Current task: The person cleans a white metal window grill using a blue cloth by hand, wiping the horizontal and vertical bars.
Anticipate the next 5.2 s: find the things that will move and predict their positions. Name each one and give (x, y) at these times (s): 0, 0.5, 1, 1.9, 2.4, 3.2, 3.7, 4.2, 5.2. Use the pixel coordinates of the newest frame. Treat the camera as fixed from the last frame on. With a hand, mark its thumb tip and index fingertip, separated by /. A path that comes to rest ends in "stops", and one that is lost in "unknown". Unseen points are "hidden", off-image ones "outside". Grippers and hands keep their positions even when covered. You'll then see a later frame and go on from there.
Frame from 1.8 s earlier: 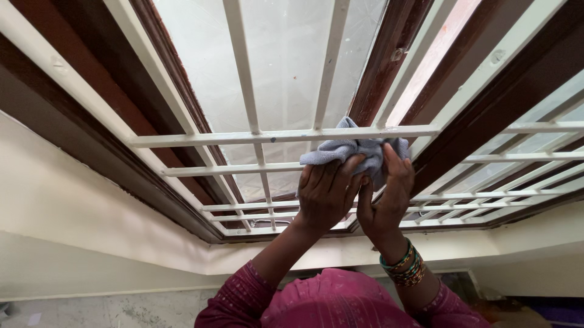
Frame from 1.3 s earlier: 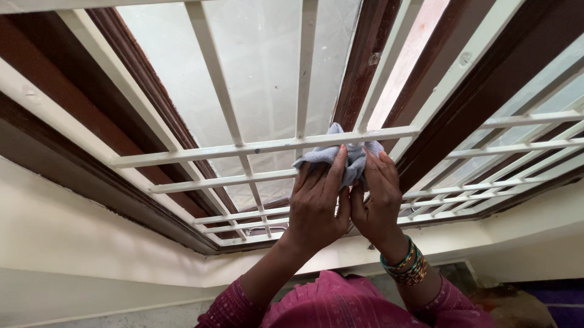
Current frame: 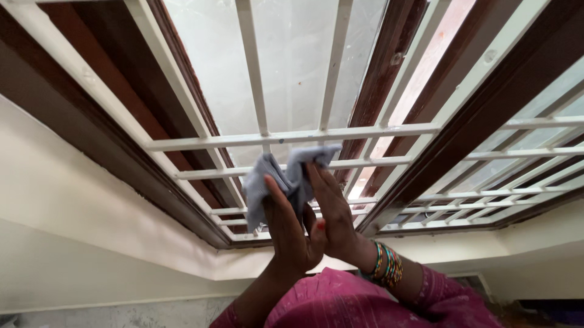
light blue cloth: (287, 178) (243, 162) (205, 187) (202, 186) (223, 155) (411, 139) (375, 181) (372, 201) (353, 207)
left hand: (320, 220)/(272, 177) (287, 191)/(252, 152) (228, 191)/(192, 178) (207, 215)/(169, 204) (236, 165)/(212, 151) (417, 153)/(434, 136) (370, 195)/(380, 180) (364, 219)/(368, 199) (350, 238)/(337, 212)
right hand: (304, 211)/(309, 168) (273, 187)/(270, 150) (241, 205)/(231, 181) (230, 230)/(213, 201) (240, 174)/(232, 153) (422, 151)/(431, 150) (389, 193)/(393, 190) (392, 212)/(398, 207) (356, 217)/(364, 204)

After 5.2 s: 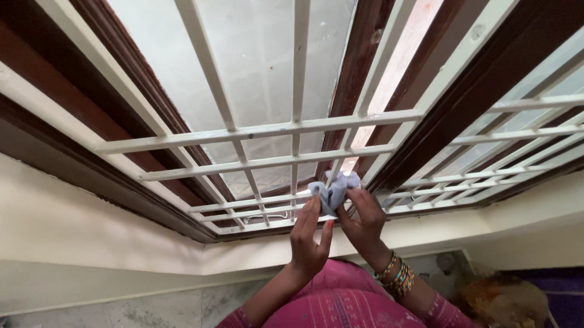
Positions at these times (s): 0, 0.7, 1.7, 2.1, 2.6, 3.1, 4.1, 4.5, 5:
light blue cloth: (334, 190) (293, 180) (240, 177) (247, 192) (236, 180) (232, 172) (225, 205) (188, 181) (207, 207)
left hand: (331, 223)/(317, 197) (310, 205)/(281, 178) (242, 205)/(228, 176) (255, 211)/(240, 194) (238, 198)/(216, 191) (241, 209)/(228, 179) (243, 241)/(219, 214) (216, 221)/(185, 186) (246, 234)/(207, 211)
right hand: (338, 200)/(345, 186) (299, 188)/(297, 177) (250, 207)/(241, 181) (255, 215)/(251, 188) (252, 203)/(256, 176) (250, 208)/(246, 173) (248, 240)/(242, 210) (206, 225)/(201, 184) (227, 231)/(220, 202)

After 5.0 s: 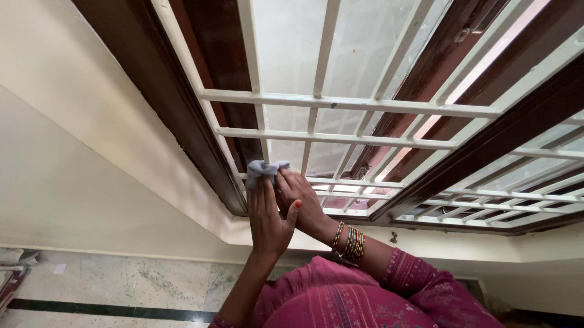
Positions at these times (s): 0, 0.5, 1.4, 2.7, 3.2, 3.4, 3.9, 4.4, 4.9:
light blue cloth: (266, 170) (241, 175) (366, 184) (260, 191) (316, 197) (343, 198) (349, 201) (350, 212) (351, 202)
left hand: (298, 202)/(266, 174) (263, 198)/(234, 179) (360, 201)/(367, 188) (253, 200)/(254, 194) (309, 207)/(310, 202) (336, 207)/(338, 206) (351, 214)/(347, 204) (357, 221)/(346, 203) (370, 224)/(357, 201)
right hand: (276, 199)/(277, 170) (260, 192)/(255, 174) (376, 203)/(381, 189) (276, 206)/(266, 196) (326, 211)/(324, 207) (351, 214)/(353, 211) (356, 219)/(363, 202) (355, 225)/(358, 204) (366, 227)/(367, 204)

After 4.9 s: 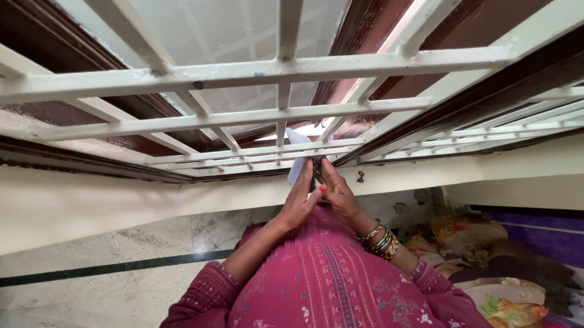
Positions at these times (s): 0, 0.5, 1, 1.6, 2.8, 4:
light blue cloth: (302, 161) (306, 163) (262, 176) (257, 165) (268, 150) (254, 174)
left hand: (322, 188)/(309, 159) (311, 183)/(298, 164) (273, 192)/(252, 166) (265, 180)/(248, 165) (288, 177)/(270, 157) (258, 179)/(239, 166)
right hand: (320, 188)/(323, 158) (303, 187)/(308, 163) (277, 193)/(281, 162) (284, 191)/(285, 160) (282, 187)/(283, 159) (256, 192)/(254, 164)

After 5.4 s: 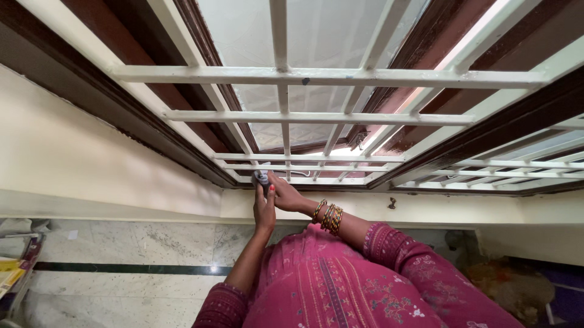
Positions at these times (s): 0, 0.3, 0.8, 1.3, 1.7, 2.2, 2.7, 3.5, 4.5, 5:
light blue cloth: (263, 174) (299, 192) (346, 191) (378, 175) (363, 129) (204, 124) (358, 127) (332, 127) (374, 113) (425, 116)
left hand: (270, 186)/(259, 175) (292, 203)/(282, 186) (329, 188)/(326, 184) (330, 169)/(321, 165) (311, 133)/(312, 122) (160, 131)/(161, 123) (308, 132)/(308, 123) (293, 131)/(280, 124) (351, 127)/(364, 119) (403, 133)/(421, 123)
right hand: (267, 195)/(261, 176) (302, 200)/(298, 183) (356, 196)/(361, 178) (411, 183)/(424, 183) (412, 135)/(416, 128) (260, 133)/(248, 118) (412, 145)/(412, 128) (359, 130)/(354, 119) (398, 137)/(390, 122) (436, 134)/(442, 122)

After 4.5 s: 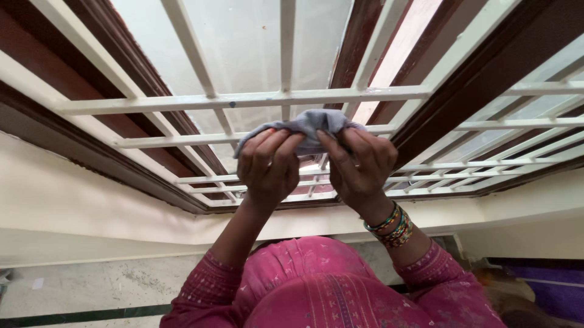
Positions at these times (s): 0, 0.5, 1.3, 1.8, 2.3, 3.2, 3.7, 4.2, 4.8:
light blue cloth: (306, 128) (350, 127) (152, 139) (263, 135) (405, 136) (353, 87) (111, 101) (199, 90) (392, 75)
left hand: (289, 142)/(297, 134) (335, 144)/(346, 133) (145, 152)/(139, 145) (249, 144)/(249, 136) (386, 149)/(400, 139) (332, 117)/(345, 106) (100, 116)/(98, 107) (187, 115)/(188, 98) (385, 109)/(397, 84)
right hand: (331, 147)/(320, 135) (366, 142)/(365, 131) (175, 154)/(152, 141) (285, 148)/(272, 135) (420, 153)/(422, 141) (355, 110)/(369, 94) (155, 125)/(125, 97) (240, 112)/(218, 96) (406, 103)/(413, 85)

